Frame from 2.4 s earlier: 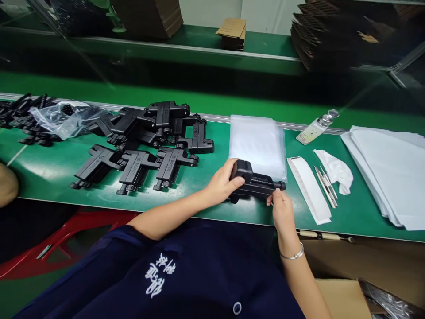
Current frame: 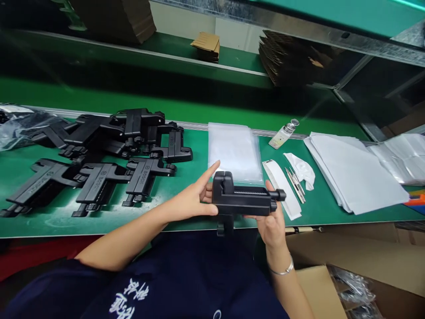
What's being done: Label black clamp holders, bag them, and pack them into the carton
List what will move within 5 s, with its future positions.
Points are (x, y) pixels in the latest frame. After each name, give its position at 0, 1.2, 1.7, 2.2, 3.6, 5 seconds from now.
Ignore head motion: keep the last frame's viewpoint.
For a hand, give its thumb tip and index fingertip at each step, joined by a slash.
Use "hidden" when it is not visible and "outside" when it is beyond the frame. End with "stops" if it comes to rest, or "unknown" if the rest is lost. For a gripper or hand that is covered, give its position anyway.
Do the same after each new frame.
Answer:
black clamp holder: (240, 198) (235, 200) (226, 201) (221, 184) (214, 178) (214, 178)
white label backing strip: (283, 188) (283, 188) (283, 188) (283, 188) (258, 218) (266, 205)
small white label: hidden hidden hidden hidden (283, 192) (286, 153)
left hand: (220, 209)/(220, 164) (216, 187)/(226, 195) (228, 176)/(235, 183) (224, 168)/(221, 163) (286, 199)/(271, 202) (256, 179)/(258, 170)
right hand: (265, 214)/(264, 187) (257, 200)/(254, 198) (234, 215)/(241, 204) (290, 175)/(289, 170) (291, 197)/(288, 197) (279, 170)/(286, 160)

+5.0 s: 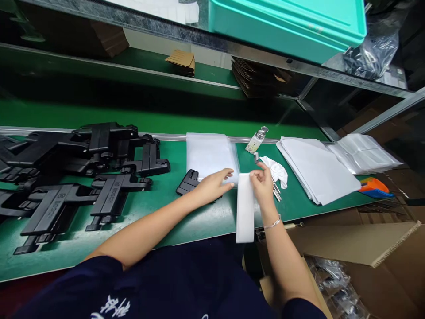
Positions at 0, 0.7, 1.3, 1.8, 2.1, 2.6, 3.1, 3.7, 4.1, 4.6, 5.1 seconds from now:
black clamp holder: (192, 184) (200, 204) (198, 204) (198, 204) (200, 204) (199, 206) (236, 196) (254, 195) (263, 199) (270, 206) (265, 201)
white label backing strip: (245, 207) (255, 182) stops
small white label: (256, 157) (203, 203) (201, 203) (199, 204) (202, 204) (203, 206) (240, 200) (260, 200) (275, 202) hidden hidden
clear plastic bag: (210, 156) (210, 156) (210, 156) (210, 156) (210, 156) (210, 156) (211, 161) (206, 192) (213, 178) (213, 196) (216, 195)
left hand: (231, 183)/(234, 174) (191, 198)/(198, 187) (191, 197)/(198, 188) (192, 203)/(200, 195) (192, 213)/(202, 208) (195, 178)/(200, 174) (200, 166)/(199, 169) (221, 217)/(230, 208) (226, 213)/(233, 201) (225, 217)/(234, 207) (213, 205)/(214, 205)
right hand: (252, 173)/(257, 163) (208, 198)/(208, 203) (206, 197)/(207, 204) (205, 198)/(206, 204) (213, 206)/(210, 191) (208, 209)/(202, 194) (248, 210)/(242, 202) (265, 212)/(261, 203) (276, 216)/(276, 207) (281, 211)/(290, 195) (278, 209)/(278, 195)

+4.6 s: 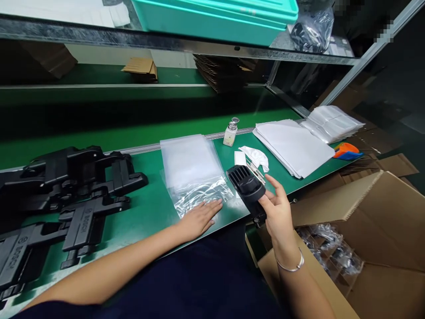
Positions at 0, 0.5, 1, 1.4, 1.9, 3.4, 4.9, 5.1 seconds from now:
black clamp holder: (249, 190) (244, 186) (231, 221) (225, 236) (212, 206) (200, 191) (349, 292) (347, 290)
clear plastic bag: (201, 195) (203, 193) (196, 181) (199, 186) (191, 189) (209, 198) (348, 292) (346, 290)
left hand: (214, 212)/(221, 200) (201, 204)/(202, 204) (192, 199)/(200, 196) (187, 199)/(191, 202) (192, 205)/(193, 209) (202, 199)/(196, 169) (243, 228)/(248, 223) (243, 228)/(248, 224)
right hand: (257, 191)/(265, 174) (254, 190)/(255, 177) (246, 217)/(248, 201) (238, 231)/(241, 214) (220, 213)/(223, 202) (192, 212)/(194, 183) (344, 271)/(351, 274) (350, 268)/(358, 272)

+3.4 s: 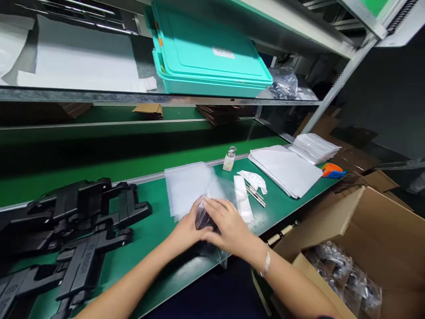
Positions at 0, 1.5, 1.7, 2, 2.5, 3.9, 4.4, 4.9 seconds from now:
black clamp holder: (207, 219) outside outside outside hidden hidden hidden hidden
clear plastic bag: (214, 226) outside outside outside hidden hidden hidden hidden
open cardboard carton: (349, 266) (349, 266) (349, 266) (349, 266) (349, 266) (401, 293) (389, 288) (380, 276)
left hand: (208, 227)/(200, 198) (249, 258)/(253, 253) (248, 258)/(253, 254) (249, 258)/(253, 253) (249, 257)/(255, 254) (340, 231)/(347, 227) (321, 216)/(329, 212) (314, 207)/(318, 203)
right hand: (202, 241)/(203, 211) (361, 303)/(370, 306) (366, 299)/(376, 304) (369, 318)/outside unknown

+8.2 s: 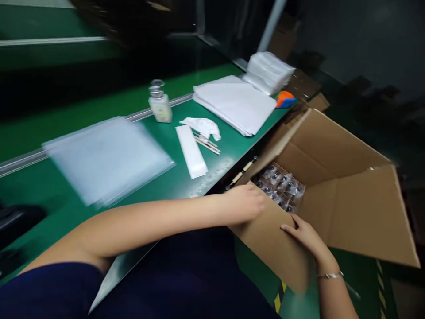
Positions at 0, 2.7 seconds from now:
open cardboard carton: (296, 195) (287, 183)

